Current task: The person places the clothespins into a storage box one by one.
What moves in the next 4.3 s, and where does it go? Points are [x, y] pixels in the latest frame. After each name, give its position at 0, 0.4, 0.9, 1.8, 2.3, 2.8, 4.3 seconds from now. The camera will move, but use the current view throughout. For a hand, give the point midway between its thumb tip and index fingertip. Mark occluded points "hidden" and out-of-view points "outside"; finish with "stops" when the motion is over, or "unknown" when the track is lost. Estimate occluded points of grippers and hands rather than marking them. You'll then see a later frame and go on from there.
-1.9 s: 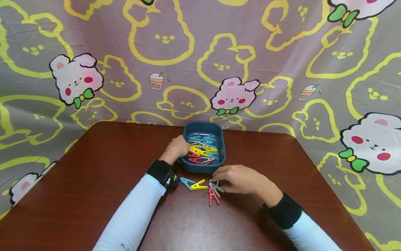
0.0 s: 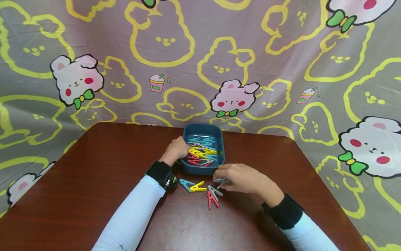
gray clothespin: [222, 183] [216, 155] [210, 151] [209, 154] hidden hidden hidden
left hand: [184, 145] [184, 145] [184, 145] [183, 145] [184, 145] [184, 145] [183, 185]
right hand: [218, 186] [213, 160] [208, 153] [207, 156] [225, 129] [217, 147] [220, 143]

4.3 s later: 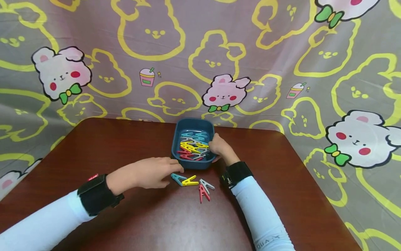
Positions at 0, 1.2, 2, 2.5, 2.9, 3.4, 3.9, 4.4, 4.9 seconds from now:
blue clothespin: [178, 179] [178, 185] [183, 153] [184, 138] hidden hidden hidden hidden [182, 149]
left hand: [175, 180] [178, 189] [189, 156] [186, 141] [186, 145] [187, 147] [189, 149] [190, 145] [198, 178]

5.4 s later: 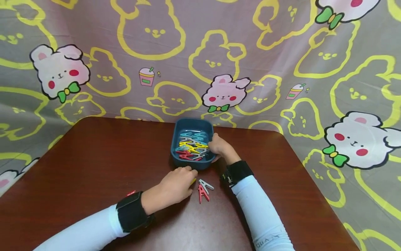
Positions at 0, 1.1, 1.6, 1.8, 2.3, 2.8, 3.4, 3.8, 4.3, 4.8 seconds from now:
yellow clothespin: [194, 181] [192, 185] [192, 178] [190, 172] [186, 146] [189, 151] [189, 153] [189, 154] [187, 156] [186, 158]
left hand: [194, 187] [191, 187] [191, 180] [190, 173] [186, 147] [188, 153] [189, 154] [190, 154] [200, 157] [204, 197]

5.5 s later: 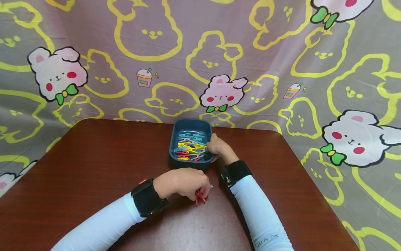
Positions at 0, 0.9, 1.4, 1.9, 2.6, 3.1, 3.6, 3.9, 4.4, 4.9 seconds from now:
red clothespin: [199, 197] [199, 172] [186, 147] [186, 150] [185, 153] [184, 154] stops
gray clothespin: [210, 187] [210, 187] [210, 187] [210, 187] [210, 187] [210, 187] [210, 187] [205, 188] [204, 194] [205, 195]
left hand: [199, 201] [199, 176] [187, 150] [186, 153] [188, 152] [205, 168] [207, 190] [206, 194] [205, 199] [207, 202]

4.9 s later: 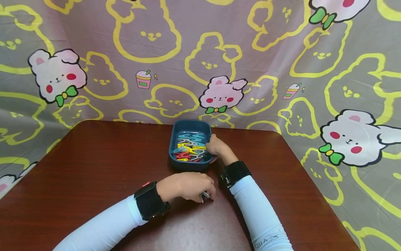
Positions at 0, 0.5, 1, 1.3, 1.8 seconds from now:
gray clothespin: [204, 196] [205, 192] [184, 130] [184, 136] [184, 139]
left hand: [207, 203] [208, 197] [186, 134] [187, 138] [187, 139]

